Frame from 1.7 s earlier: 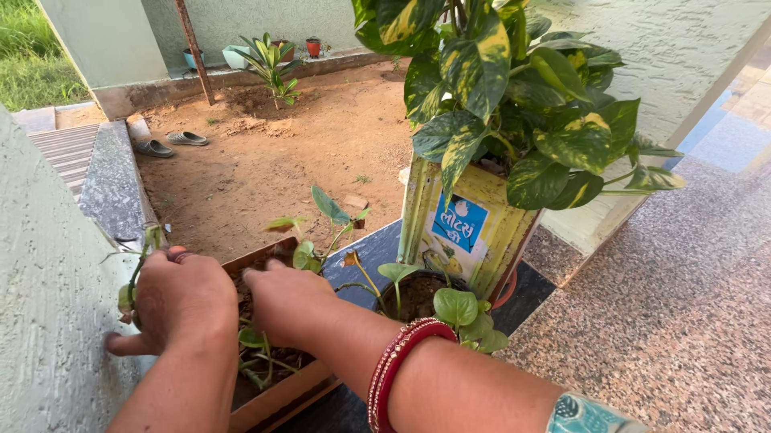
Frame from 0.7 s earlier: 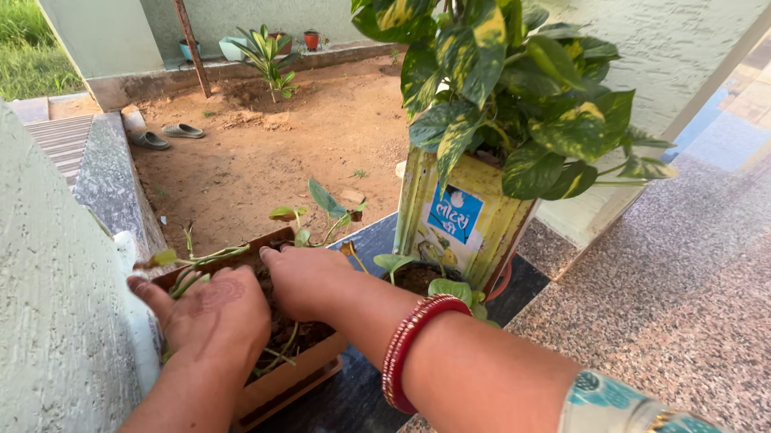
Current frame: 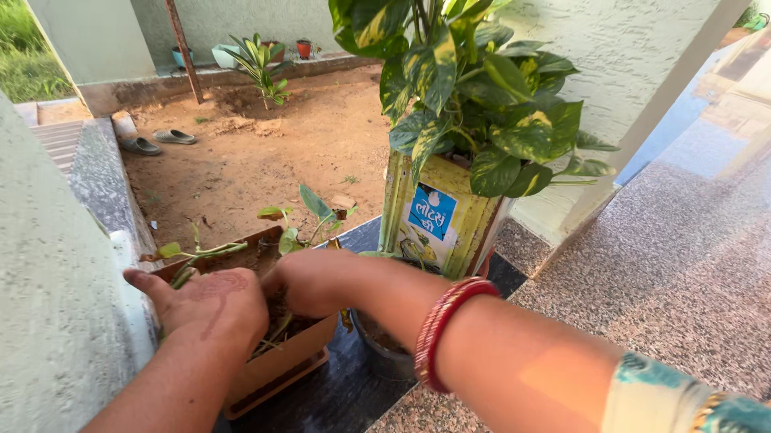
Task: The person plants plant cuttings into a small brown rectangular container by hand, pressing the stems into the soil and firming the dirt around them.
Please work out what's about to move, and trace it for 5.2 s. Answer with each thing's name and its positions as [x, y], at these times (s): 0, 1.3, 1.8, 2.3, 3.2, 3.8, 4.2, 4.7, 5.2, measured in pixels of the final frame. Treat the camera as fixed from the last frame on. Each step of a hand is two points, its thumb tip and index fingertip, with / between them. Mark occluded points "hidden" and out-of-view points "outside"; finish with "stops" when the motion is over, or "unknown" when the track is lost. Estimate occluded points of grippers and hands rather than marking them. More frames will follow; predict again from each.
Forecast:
bunch of green pothos cuttings: [187, 266] [216, 264] [215, 264] [217, 265] [219, 268] [213, 262] [216, 255] [222, 263] [221, 260]
left hand: [231, 303]/[238, 305] [273, 297]/[264, 302] [245, 310]/[256, 308] [248, 316]/[258, 309] [230, 325]/[246, 323] [234, 300]/[242, 300] [252, 303]/[245, 297] [243, 305]/[248, 303] [241, 311]/[242, 308]
right hand: [298, 301]/[264, 303] [324, 292]/[301, 278] [337, 303]/[287, 299] [326, 305]/[301, 318] [327, 317]/[286, 316] [332, 314]/[294, 309] [317, 322]/[277, 315] [329, 325]/[287, 314] [319, 308]/[287, 307]

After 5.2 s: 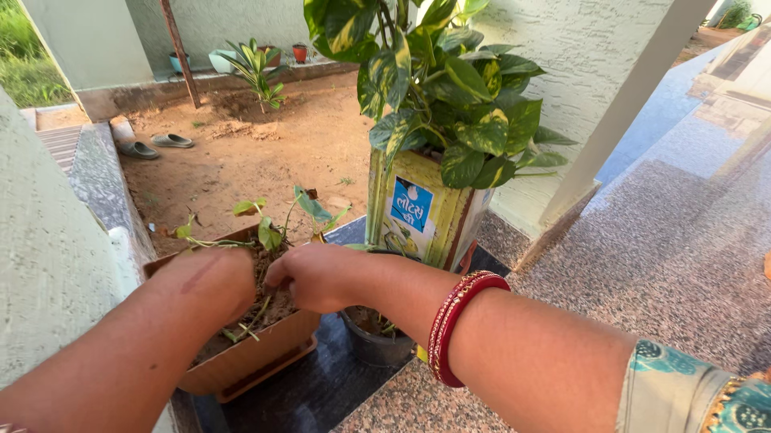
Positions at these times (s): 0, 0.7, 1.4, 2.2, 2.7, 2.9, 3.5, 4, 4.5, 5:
bunch of green pothos cuttings: [202, 244] [201, 253] [192, 254] [202, 259] [196, 260] [195, 260] [199, 259] [209, 257] [199, 257] [189, 259]
left hand: [225, 295]/[226, 293] [212, 328]/[216, 325] [189, 319]/[197, 312] [181, 359]/[183, 356] [206, 351]/[217, 344] [205, 344]/[219, 336] [197, 347]/[220, 330] [190, 330]/[188, 331] [179, 316]/[149, 322] [170, 293]/[106, 306]
right hand: [299, 293]/[269, 292] [297, 329]/[261, 326] [287, 343]/[217, 341] [325, 312]/[281, 308] [311, 317]/[284, 306] [303, 326]/[270, 318] [303, 328]/[256, 323] [297, 277]/[265, 278] [202, 306]/[223, 303] [200, 344]/[189, 315]

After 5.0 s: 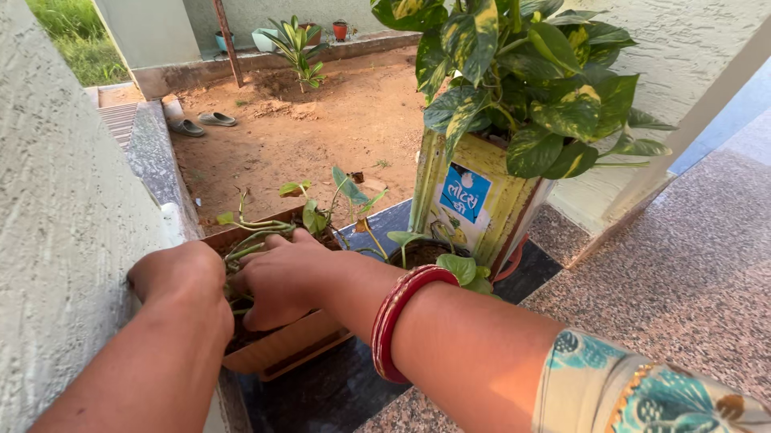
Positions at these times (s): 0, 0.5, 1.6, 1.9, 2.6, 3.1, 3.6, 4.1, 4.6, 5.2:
bunch of green pothos cuttings: [245, 247] [256, 240] [253, 245] [253, 246] [252, 245] [259, 245] [249, 248] [259, 246] [260, 247] [265, 242]
left hand: [222, 278]/[163, 287] [224, 278]/[175, 283] [197, 268]/[161, 270] [196, 267]/[165, 269] [211, 277]/[191, 276] [221, 310]/[208, 308] [221, 294]/[214, 291] [237, 289]/[226, 295] [234, 261]/[239, 288] [242, 263]/[225, 268]
right hand: [253, 334]/[241, 302] [237, 359]/[225, 305] [263, 316]/[234, 277] [237, 342]/[213, 285] [249, 340]/[232, 301] [278, 316]/[270, 267] [271, 317]/[242, 296] [324, 275]/[300, 269] [311, 289]/[276, 274] [330, 293]/[286, 285]

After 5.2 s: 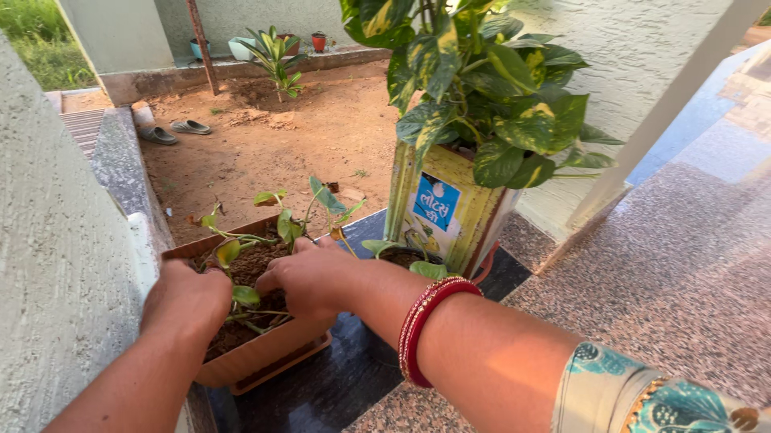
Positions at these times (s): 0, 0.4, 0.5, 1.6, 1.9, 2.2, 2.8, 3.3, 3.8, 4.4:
bunch of green pothos cuttings: [235, 251] [237, 244] [238, 244] [229, 248] [236, 249] [232, 245] [225, 234] [231, 252] [256, 242] [232, 252]
left hand: [211, 273]/[194, 279] [238, 297]/[224, 294] [231, 315]/[222, 315] [238, 327]/[264, 287] [242, 325]/[267, 287] [234, 328]/[262, 291] [272, 288]/[279, 296] [242, 302]/[232, 299] [230, 196]/[253, 184] [270, 282]/[269, 277]
right hand: [302, 301]/[258, 294] [314, 297]/[272, 305] [315, 297]/[278, 305] [301, 295]/[273, 276] [297, 319]/[270, 317] [275, 343]/[248, 345] [326, 273]/[297, 260] [318, 255]/[306, 247] [318, 206]/[315, 211] [321, 264]/[313, 269]

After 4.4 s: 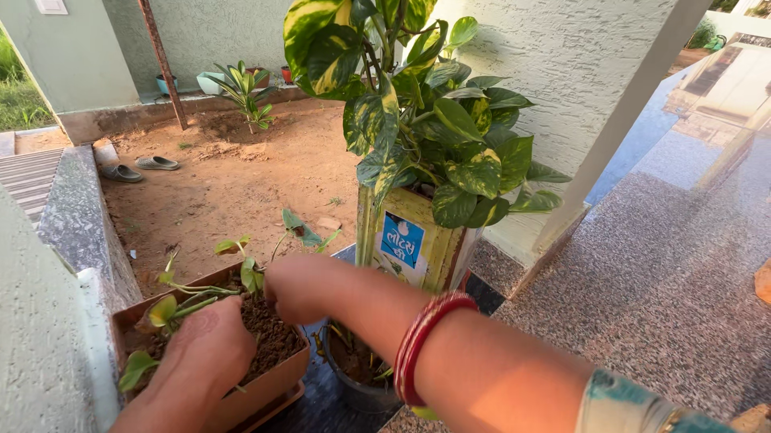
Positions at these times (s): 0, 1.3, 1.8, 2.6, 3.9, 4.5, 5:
bunch of green pothos cuttings: [190, 307] [143, 295] [154, 295] [151, 295] [180, 309] [177, 311] [191, 297]
left hand: [233, 334]/[233, 327] [183, 308]/[185, 286] [191, 313]/[198, 305] [164, 300]/[170, 302] [218, 353]/[223, 350] [220, 342]/[241, 317] [183, 356]/[185, 342]
right hand: [285, 313]/[278, 317] [220, 333]/[211, 320] [237, 358]/[216, 355] [232, 360]/[199, 339] [287, 328]/[264, 332] [295, 335]/[246, 331] [293, 350]/[247, 353]

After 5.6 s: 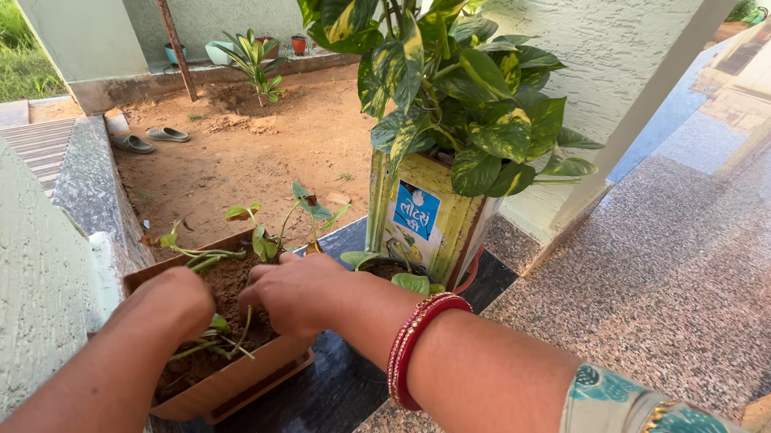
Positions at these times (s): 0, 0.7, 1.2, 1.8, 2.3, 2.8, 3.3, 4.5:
right hand: [286, 324]/[239, 308] [245, 323]/[225, 321] [290, 316]/[250, 310] [270, 323]/[227, 312] [281, 343]/[246, 314] [276, 337]/[234, 337] [289, 333]/[255, 326] [270, 313]/[229, 303]

